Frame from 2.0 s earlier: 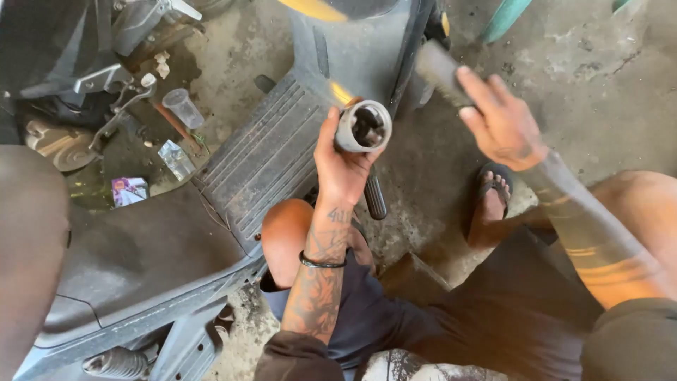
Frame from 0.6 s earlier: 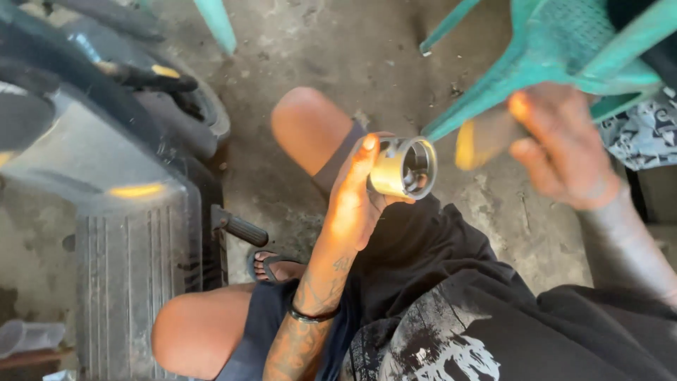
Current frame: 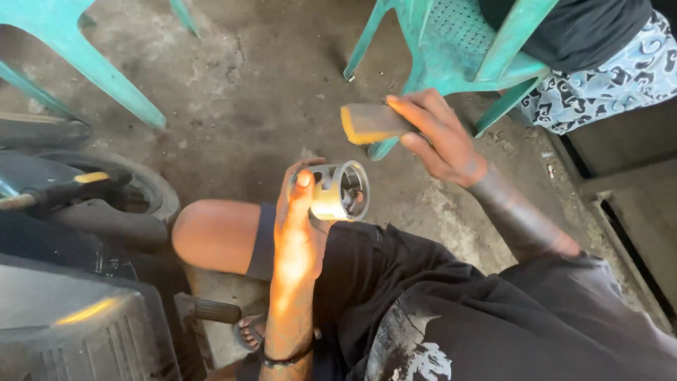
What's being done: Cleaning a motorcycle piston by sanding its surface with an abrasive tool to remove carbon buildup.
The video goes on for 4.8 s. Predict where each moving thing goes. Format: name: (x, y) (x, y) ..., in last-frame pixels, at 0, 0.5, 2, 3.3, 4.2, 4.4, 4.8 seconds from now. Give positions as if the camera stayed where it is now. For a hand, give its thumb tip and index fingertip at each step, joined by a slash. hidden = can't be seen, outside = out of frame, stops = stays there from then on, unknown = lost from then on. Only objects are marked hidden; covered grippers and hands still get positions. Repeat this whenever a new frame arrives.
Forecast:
silver motorcycle piston: (337, 192) (285, 167) outside stops
flat metal file: (400, 122) (348, 162) (60, 378) outside outside outside outside
left hand: (304, 175)/(320, 166) (255, 159)/(271, 149) outside outside outside outside outside
right hand: (406, 150)/(393, 118) (355, 153)/(342, 134) (102, 346)/(98, 366) outside outside outside outside

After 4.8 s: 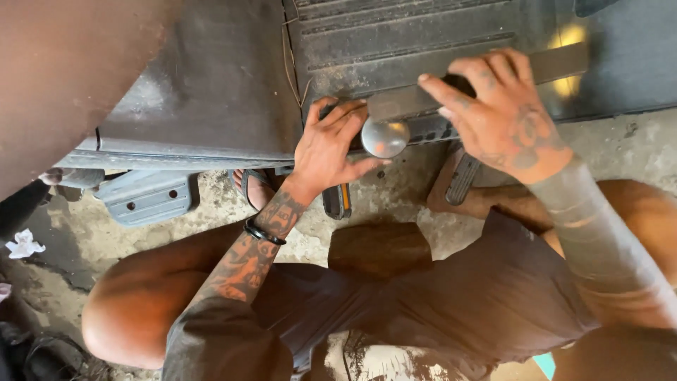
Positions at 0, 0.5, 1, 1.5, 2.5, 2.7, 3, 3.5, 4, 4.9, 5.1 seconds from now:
flat metal file: (478, 83) (427, 136) (477, 95) (449, 144) (448, 135) (440, 142) (449, 128) (440, 139) (431, 156) (449, 140) (431, 151)
right hand: (445, 106)/(424, 77) (416, 153)/(377, 142) (455, 105)/(449, 66) (416, 158)/(412, 117) (420, 152)/(408, 113) (415, 155)/(404, 120) (422, 141)/(414, 102) (413, 157)/(397, 122) (405, 171)/(387, 138) (420, 155)/(406, 120) (407, 165)/(392, 135)

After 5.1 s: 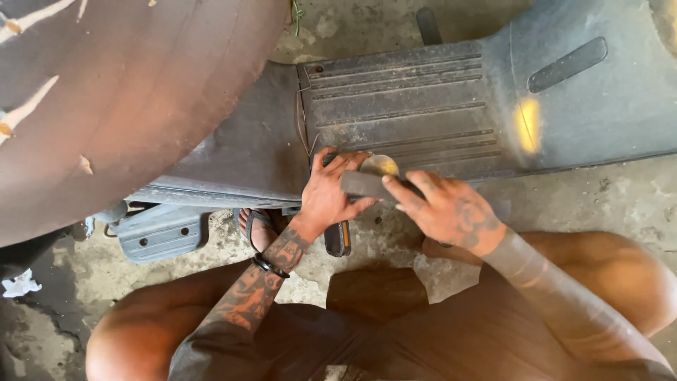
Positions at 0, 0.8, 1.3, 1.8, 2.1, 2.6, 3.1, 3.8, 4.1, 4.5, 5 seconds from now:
flat metal file: (419, 195) (431, 184) (447, 170) (432, 182) (437, 173) (428, 191) (425, 182) (425, 180) (429, 179) (458, 153) (426, 181)
right hand: (400, 206)/(386, 180) (407, 195)/(393, 162) (422, 178)/(413, 147) (407, 194)/(394, 161) (416, 189)/(400, 155) (407, 194)/(393, 170) (403, 196)/(389, 164) (404, 190)/(392, 162) (405, 195)/(392, 165) (435, 165)/(431, 132) (401, 196)/(390, 165)

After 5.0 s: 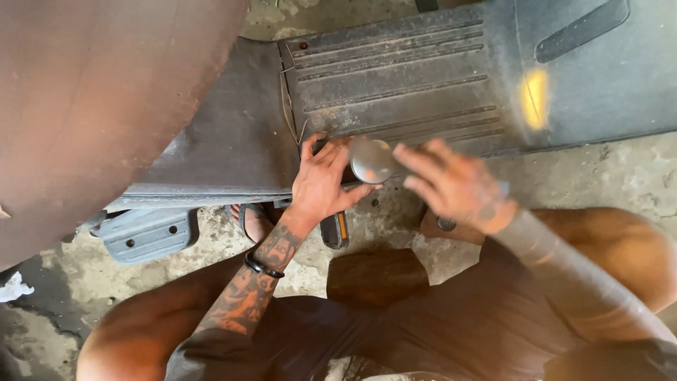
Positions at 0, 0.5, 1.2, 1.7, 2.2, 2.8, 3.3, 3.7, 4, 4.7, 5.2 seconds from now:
flat metal file: (429, 168) (420, 178) (465, 126) (458, 234) (446, 222) (439, 219) (475, 257) (453, 258) (428, 201) (453, 251) (426, 198)
left hand: (375, 183)/(358, 146) (378, 185)/(365, 144) (383, 184)/(358, 136) (373, 190)/(357, 131) (366, 191)/(345, 129) (363, 196)/(343, 132) (374, 203)/(333, 139) (367, 208)/(328, 150) (355, 202)/(326, 151) (360, 199)/(332, 152) (361, 201)/(338, 158)
right hand: (404, 185)/(390, 153) (396, 192)/(384, 169) (458, 149)/(458, 85) (448, 260)/(459, 233) (440, 234)/(446, 213) (420, 237)/(424, 218) (447, 266)/(443, 257) (434, 272)/(432, 259) (404, 221)/(406, 212) (420, 255)/(412, 246) (409, 224)/(404, 215)

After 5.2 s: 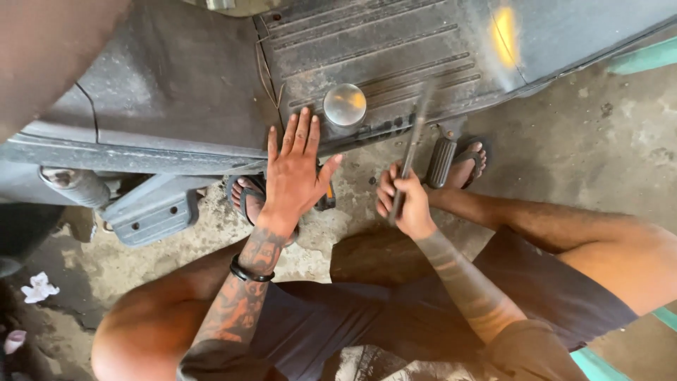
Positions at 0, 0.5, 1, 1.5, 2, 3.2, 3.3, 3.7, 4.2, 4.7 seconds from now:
silver motorcycle piston: (344, 108) (344, 108) (344, 108) (343, 98) (324, 51) (314, 74) (308, 75) (314, 70) (309, 86) (192, 168)
flat metal file: (410, 153) (462, 195) (427, 179) (460, 125) outside (389, 3) (378, 56) (391, 5) (351, 71) (251, 161)
left hand: (342, 156)/(317, 118) (342, 155)/(313, 113) (373, 131)/(350, 69) (371, 128)/(324, 75) (315, 30)/outside (306, 60)/(311, 46) (298, 56)/(308, 43) (275, 27)/(307, 43) (270, 38)/(301, 58) (101, 106)/(194, 105)
right hand: (396, 181)/(391, 174) (427, 215)/(424, 203) (400, 183)/(402, 175) (430, 165)/(422, 151) (417, 66)/(402, 8) outside/(381, 15) (361, 25)/(381, 34) outside (331, 33)/(365, 39) (199, 137)/(274, 59)

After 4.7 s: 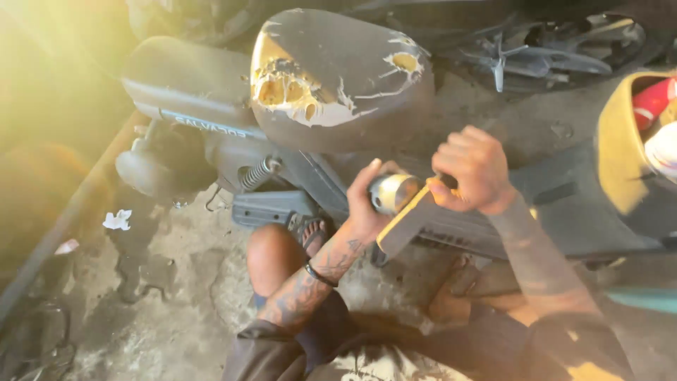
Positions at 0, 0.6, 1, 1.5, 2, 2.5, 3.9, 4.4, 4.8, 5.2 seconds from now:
silver motorcycle piston: (394, 195) (375, 204) (375, 199) (425, 175) (433, 169) (424, 186) (419, 208) (422, 216) stops
flat metal file: (425, 202) (421, 183) (435, 165) (490, 118) (499, 151) (479, 186) (442, 221) (445, 228) (446, 231) (459, 211)
left hand: (380, 161)/(406, 176) (345, 172)/(380, 190) (340, 162)/(373, 188) (392, 134)/(420, 160) (408, 135)/(440, 154) (412, 153)/(435, 174) (412, 184)/(431, 201) (415, 192)/(428, 209) (414, 193)/(424, 206) (414, 187)/(427, 205)
right hand: (427, 186)/(448, 177) (426, 160)/(453, 154) (447, 155)/(468, 152) (495, 84)/(526, 98) (508, 132)/(514, 138) (479, 169)/(494, 187) (449, 205)/(455, 221) (454, 210)/(458, 228) (454, 213)/(457, 230) (460, 197)/(463, 217)

